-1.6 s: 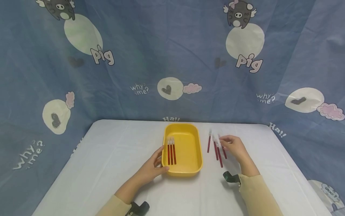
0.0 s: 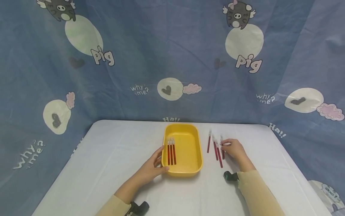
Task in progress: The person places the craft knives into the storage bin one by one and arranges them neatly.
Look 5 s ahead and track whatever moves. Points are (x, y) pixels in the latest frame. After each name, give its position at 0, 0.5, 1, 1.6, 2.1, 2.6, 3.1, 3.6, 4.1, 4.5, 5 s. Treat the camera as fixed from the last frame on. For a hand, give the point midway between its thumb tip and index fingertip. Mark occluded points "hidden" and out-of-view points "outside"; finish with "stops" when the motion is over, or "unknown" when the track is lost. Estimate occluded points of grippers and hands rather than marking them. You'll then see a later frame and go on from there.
red craft knife with clear cap: (223, 148) (223, 148) (221, 148) (214, 149) (203, 149) (193, 149) (183, 149) (179, 148) (178, 150) stops
right hand: (216, 146) (216, 145) (215, 145) (207, 146) (196, 146) (186, 146) (177, 145) (173, 146) (172, 147) stops

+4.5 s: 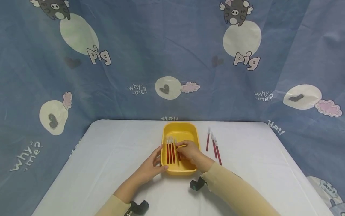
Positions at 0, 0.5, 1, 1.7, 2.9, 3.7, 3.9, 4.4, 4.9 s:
right hand: (171, 147) (171, 148) (171, 149) (174, 142) (207, 141) (212, 148) stops

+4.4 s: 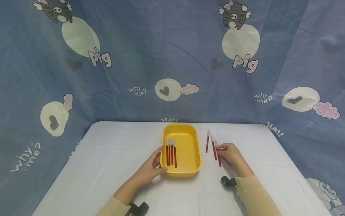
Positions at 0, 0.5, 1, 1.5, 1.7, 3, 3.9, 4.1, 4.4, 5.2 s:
red craft knife with clear cap: (218, 154) (218, 153) (219, 151) (216, 148) (214, 147) (183, 145) (178, 150) stops
right hand: (211, 151) (212, 150) (213, 149) (210, 145) (207, 143) (178, 142) (172, 147) stops

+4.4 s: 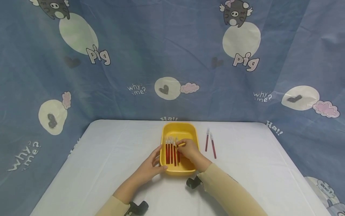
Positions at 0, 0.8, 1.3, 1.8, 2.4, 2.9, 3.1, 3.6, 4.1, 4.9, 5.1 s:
right hand: (172, 146) (172, 147) (172, 148) (172, 145) (182, 139) (197, 139) (201, 140) (206, 142) (206, 143) stops

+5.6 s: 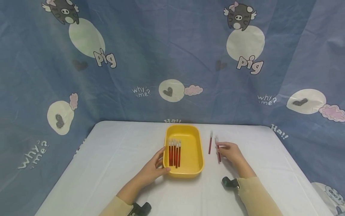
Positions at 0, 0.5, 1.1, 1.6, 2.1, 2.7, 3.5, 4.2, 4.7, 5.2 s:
red craft knife with clear cap: (218, 149) (220, 150) (215, 148) (201, 146) (193, 146) (185, 148) (183, 151) stops
right hand: (211, 147) (214, 148) (209, 144) (196, 144) (187, 144) (179, 145) (178, 148) stops

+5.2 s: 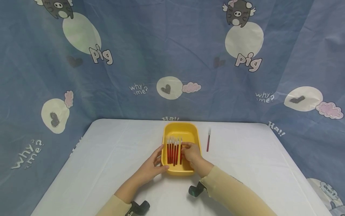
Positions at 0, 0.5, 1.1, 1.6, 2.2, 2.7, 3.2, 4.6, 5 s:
right hand: (177, 147) (177, 141) (187, 135) (200, 135) (202, 137) (202, 139) stops

